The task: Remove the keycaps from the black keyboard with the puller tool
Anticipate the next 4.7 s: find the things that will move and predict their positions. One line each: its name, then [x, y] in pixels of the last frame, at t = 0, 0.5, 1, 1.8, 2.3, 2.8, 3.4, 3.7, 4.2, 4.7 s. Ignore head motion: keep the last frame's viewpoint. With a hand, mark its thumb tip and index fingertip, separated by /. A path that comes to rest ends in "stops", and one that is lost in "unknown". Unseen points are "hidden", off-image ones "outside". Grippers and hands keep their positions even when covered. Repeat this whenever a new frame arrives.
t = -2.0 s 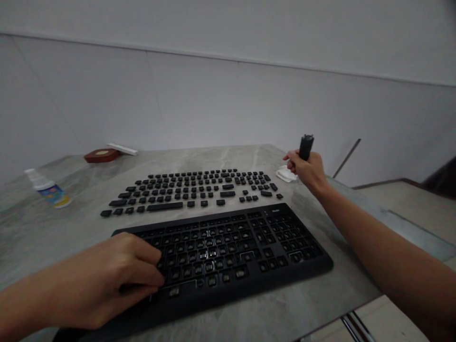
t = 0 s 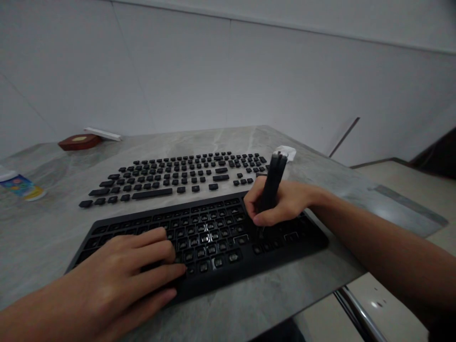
black keycap puller tool: [271, 185] [286, 198] [302, 215] [282, 200] [287, 196] [298, 204] [288, 197] [292, 204] [252, 188] [252, 207]
left hand: [169, 283]/[191, 274] [226, 297]/[237, 243] [235, 279]/[241, 244] [229, 270]/[238, 246] [228, 268]/[237, 245] [230, 268]/[239, 247] [228, 233]/[230, 239] [226, 233]/[230, 242] [207, 213]/[207, 229] [204, 200]/[207, 193]
right hand: [257, 226]/[262, 225] [266, 238]/[266, 244] [257, 245]/[262, 251] [249, 240]/[249, 240] [249, 236]/[254, 234] [261, 245]/[258, 246] [235, 229]/[239, 239] [235, 238]/[236, 238] [256, 172]/[248, 180] [260, 215]/[247, 220]

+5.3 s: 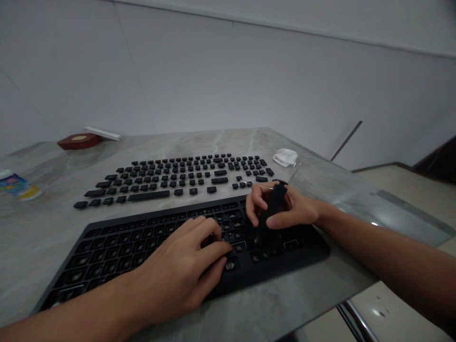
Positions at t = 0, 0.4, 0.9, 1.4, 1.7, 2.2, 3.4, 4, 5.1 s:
black keycap puller tool: [271, 209] [274, 215] [270, 220] [264, 217] [263, 222] [258, 228] [251, 212] [251, 209] [246, 202]
left hand: [221, 255]/[234, 252] [222, 258]/[234, 253] [223, 258]/[234, 253] [223, 258]/[234, 253] [222, 257]/[233, 253] [221, 256]/[227, 260] [225, 245]/[220, 248] [223, 242]/[221, 253] [226, 233]/[224, 257]
right hand: [268, 230]/[270, 211] [262, 246]/[256, 233] [257, 252]/[253, 242] [257, 249]/[251, 240] [251, 245]/[247, 239] [248, 252]/[236, 247] [240, 242]/[241, 219] [238, 235]/[246, 219] [231, 216]/[237, 216]

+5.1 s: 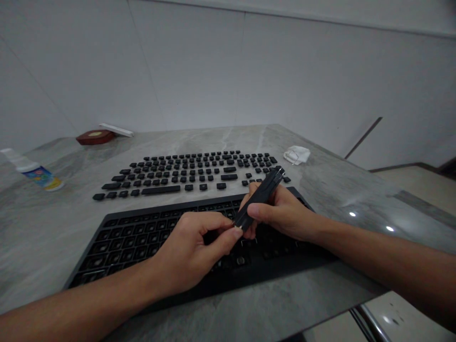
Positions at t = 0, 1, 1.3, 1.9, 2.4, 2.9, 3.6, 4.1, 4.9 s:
black keycap puller tool: [259, 199] [285, 240] [286, 247] [284, 188] [320, 228] [320, 214] [288, 201] [286, 205] [261, 207]
left hand: [238, 229]/[237, 252] [232, 227]/[243, 197] [242, 252]/[260, 226] [223, 202]/[210, 235] [241, 233]/[232, 256] [243, 234]/[237, 256] [239, 250]/[245, 255] stops
right hand: [246, 212]/[250, 212] [299, 276]/[298, 257] [307, 284]/[250, 287] [270, 219]/[241, 227] [242, 245]/[256, 261] [246, 233]/[261, 247] [256, 233]/[275, 241] [255, 236]/[274, 241] [252, 239]/[263, 241]

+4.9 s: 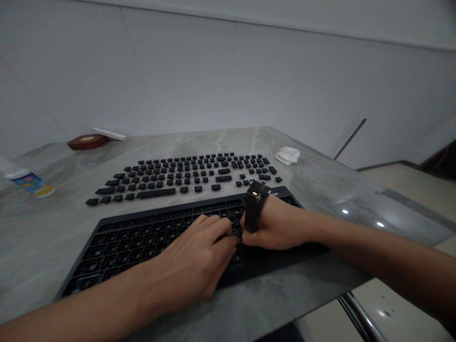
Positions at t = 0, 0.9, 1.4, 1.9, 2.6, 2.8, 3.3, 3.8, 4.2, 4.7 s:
black keycap puller tool: [254, 206] [305, 213] [326, 256] outside [294, 192] [299, 183] [293, 204] [293, 206] [279, 194] [273, 195]
left hand: [234, 248]/[238, 256] [232, 250]/[248, 245] outside [298, 296]/[287, 303] [248, 220]/[241, 224] [236, 227]/[239, 235] [232, 239]/[239, 249] [227, 242]/[236, 254] [228, 241]/[236, 253] [233, 220]/[236, 230]
right hand: [245, 238]/[256, 238] [245, 206]/[243, 211] [257, 190]/[248, 187] [253, 196]/[241, 191] [248, 209]/[247, 208] [255, 219]/[262, 214] [255, 237]/[261, 242] [254, 238]/[258, 242] [251, 235]/[260, 239] [253, 235]/[258, 238]

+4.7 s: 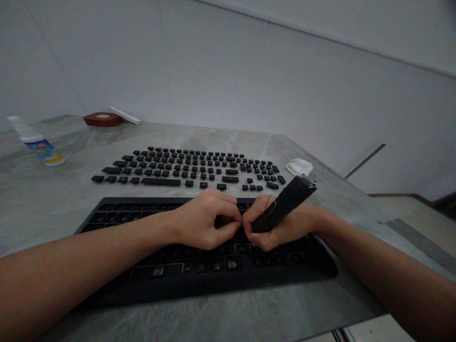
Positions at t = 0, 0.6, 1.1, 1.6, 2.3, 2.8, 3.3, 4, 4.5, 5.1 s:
black keycap puller tool: [284, 205] [305, 210] [314, 223] [301, 203] [283, 210] [284, 217] [281, 214] [283, 218] [261, 195] [257, 198]
left hand: [237, 223]/[237, 234] [245, 231]/[246, 241] [246, 221]/[250, 227] [250, 234]/[242, 236] [271, 238]/[261, 234] [268, 245]/[256, 239] [268, 242]/[254, 237] [266, 244]/[255, 241] [258, 220]/[242, 225] [253, 220]/[243, 222]
right hand: [255, 243]/[260, 247] [254, 237]/[259, 236] [250, 230]/[271, 239] [254, 231]/[265, 244] [258, 241]/[245, 246] [253, 246]/[231, 244] [251, 246]/[240, 252] [250, 244]/[229, 245] [251, 244]/[258, 257] [246, 241]/[260, 258]

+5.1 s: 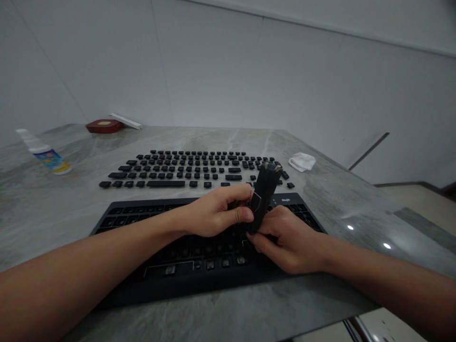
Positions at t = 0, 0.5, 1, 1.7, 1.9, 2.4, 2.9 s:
black keycap puller tool: [262, 195] [259, 191] [259, 195] [272, 205] [271, 208] [267, 199] [235, 174]
left hand: [259, 216]/[250, 219] [269, 213]/[277, 199] [267, 217]/[271, 205] [268, 232]/[274, 233] [267, 235]/[273, 236] [271, 227]/[267, 228] [241, 179]/[244, 183]
right hand: [253, 237]/[268, 253] [250, 235]/[264, 253] [246, 240]/[263, 238] [251, 242]/[262, 245] [250, 241]/[263, 246] [248, 241]/[265, 244] [270, 230]/[259, 231]

